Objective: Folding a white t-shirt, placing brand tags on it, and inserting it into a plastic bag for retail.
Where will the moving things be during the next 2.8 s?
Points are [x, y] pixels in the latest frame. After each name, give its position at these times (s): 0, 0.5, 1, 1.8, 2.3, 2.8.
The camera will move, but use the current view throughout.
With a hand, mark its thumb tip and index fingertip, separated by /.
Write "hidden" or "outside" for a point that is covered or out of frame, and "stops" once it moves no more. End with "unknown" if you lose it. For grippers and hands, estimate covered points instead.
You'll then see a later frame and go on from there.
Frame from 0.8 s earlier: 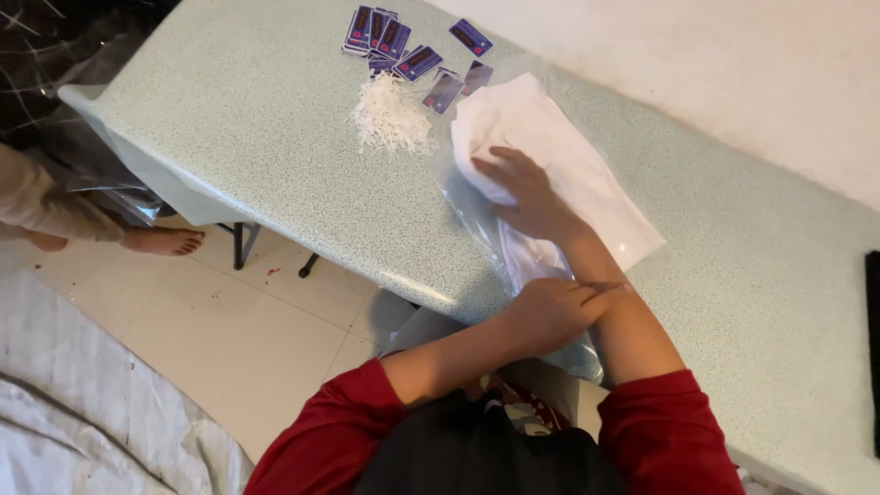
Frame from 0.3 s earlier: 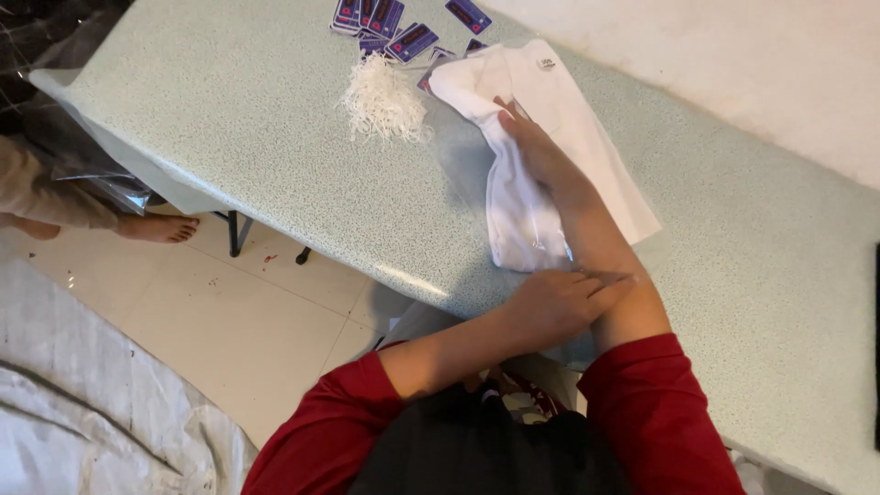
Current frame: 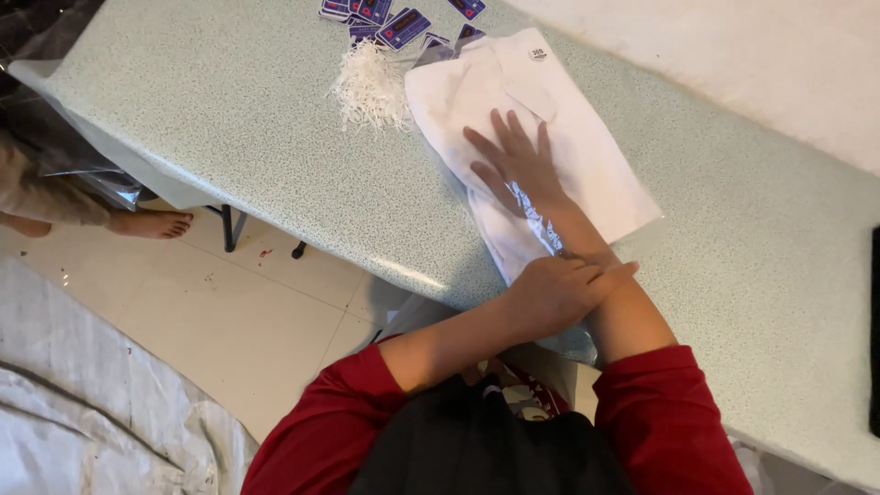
folded white t-shirt: [529, 151] [524, 144] [519, 150] [519, 149] [560, 176] [605, 205]
clear plastic bag: [536, 182] [533, 164] [528, 176] [526, 177] [633, 185] [605, 223]
left hand: [600, 291]/[595, 294] [613, 297]/[607, 275] [520, 271]/[523, 232] [514, 303]/[519, 284] [544, 279]/[545, 273] [493, 300]/[494, 298]
right hand: [473, 165]/[466, 130] [423, 129]/[414, 99] [496, 147]/[506, 111] [445, 160]/[448, 117] unknown

